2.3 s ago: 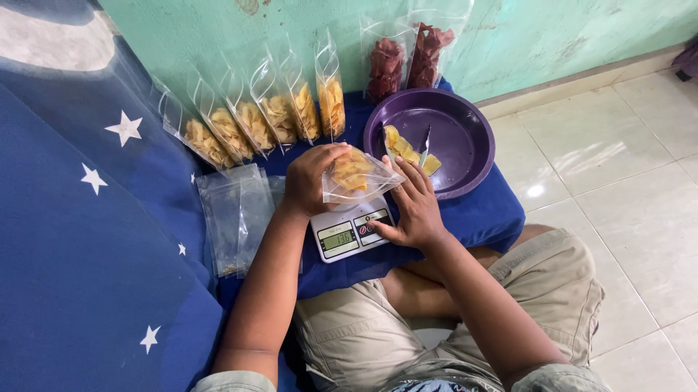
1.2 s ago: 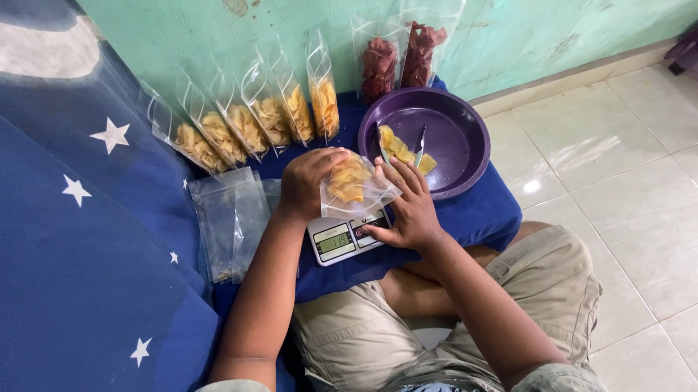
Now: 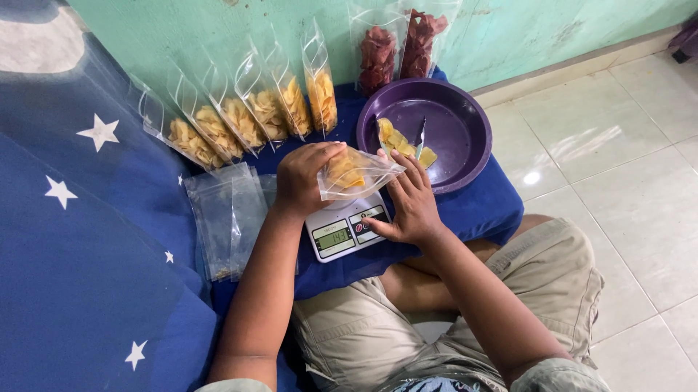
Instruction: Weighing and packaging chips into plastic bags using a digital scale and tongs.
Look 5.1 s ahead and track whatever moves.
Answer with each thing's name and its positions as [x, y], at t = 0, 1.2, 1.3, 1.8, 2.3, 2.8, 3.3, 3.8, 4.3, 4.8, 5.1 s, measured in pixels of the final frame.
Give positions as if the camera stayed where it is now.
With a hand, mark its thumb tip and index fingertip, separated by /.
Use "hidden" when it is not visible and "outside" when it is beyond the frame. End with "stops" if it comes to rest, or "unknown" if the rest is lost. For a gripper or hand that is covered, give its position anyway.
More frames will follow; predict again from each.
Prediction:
clear zip bag of yellow chips: [351, 173] [353, 180] [354, 180] [354, 179] [353, 177] [339, 162] [331, 142] stops
left hand: [359, 180]/[346, 146] [355, 183]/[349, 150] [356, 181]/[348, 150] [358, 181]/[349, 150] [355, 181]/[348, 150] [354, 170]/[340, 146] [355, 173]/[326, 152] [358, 171]/[327, 156] [357, 171]/[329, 153] [357, 172]/[328, 155] [357, 171]/[326, 159]

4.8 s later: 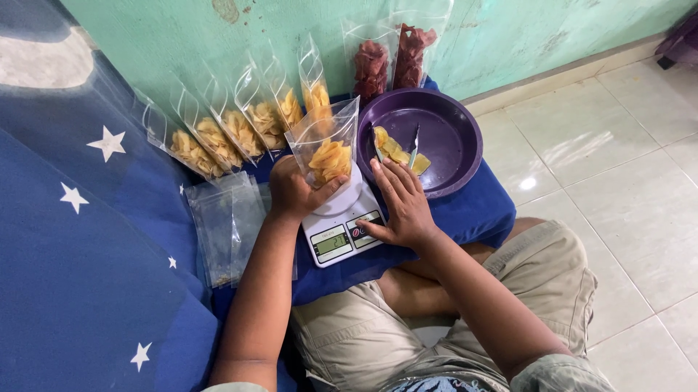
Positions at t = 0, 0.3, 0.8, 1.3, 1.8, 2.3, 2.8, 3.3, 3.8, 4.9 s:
metal tongs with pale green grips: [395, 155] [395, 155] [395, 155] [395, 155] [395, 155] [396, 159] [394, 158] [421, 149] [413, 159] [411, 152]
left hand: [351, 179]/[323, 164] [351, 179]/[321, 168] [351, 179]/[321, 168] [349, 172]/[316, 162] [341, 169]/[319, 148] [339, 169]/[314, 152] [340, 168]/[312, 155] [342, 167]/[310, 152] [341, 169]/[310, 154] [337, 165]/[317, 146]
right hand: [354, 226]/[374, 163] [354, 226]/[374, 162] [354, 226]/[375, 162] [354, 225]/[374, 162] [371, 213]/[385, 162] [411, 181]/[383, 170] [405, 171]/[377, 168] [414, 172]/[419, 144] [410, 169]/[414, 155] [406, 156]/[413, 150]

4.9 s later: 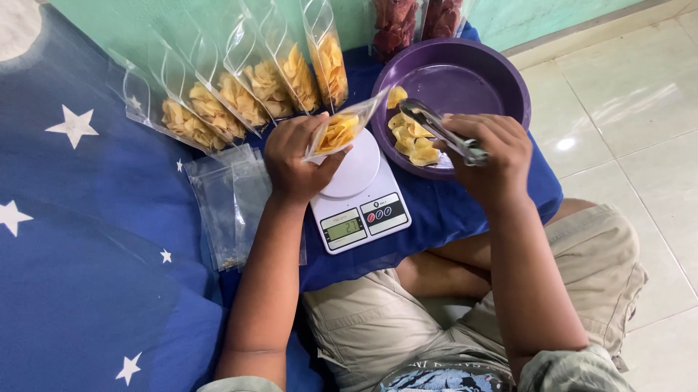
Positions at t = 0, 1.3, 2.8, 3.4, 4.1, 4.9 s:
clear zip bag of yellow chips: [341, 131] [349, 136] [346, 135] [345, 130] [351, 123] [337, 116]
metal tongs with pale green grips: [442, 131] [479, 185] [423, 193] [490, 208] [517, 136] [425, 141]
left hand: [351, 143]/[328, 119] [317, 142]/[324, 110] [325, 143]/[327, 110] [331, 143]/[327, 108] [341, 137]/[327, 113] [365, 153]/[330, 131]
right hand: [435, 135]/[443, 127] [466, 209]/[495, 182] [413, 214]/[420, 185] [480, 237]/[529, 207] [486, 153]/[545, 147] [408, 151]/[429, 155]

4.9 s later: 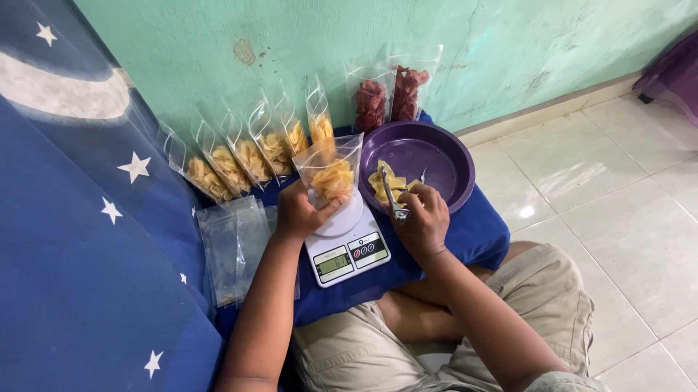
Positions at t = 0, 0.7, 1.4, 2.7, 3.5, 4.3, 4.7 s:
clear zip bag of yellow chips: [332, 172] [335, 176] [342, 181] [350, 205] stops
left hand: [353, 200]/[325, 184] [351, 206]/[328, 190] [353, 204]/[328, 183] [348, 209]/[343, 185] stops
right hand: [387, 199]/[403, 201] [375, 217]/[384, 200] [362, 235]/[376, 192] [352, 237]/[371, 193] [347, 242]/[366, 195] [350, 240]/[370, 196] [354, 241]/[372, 195]

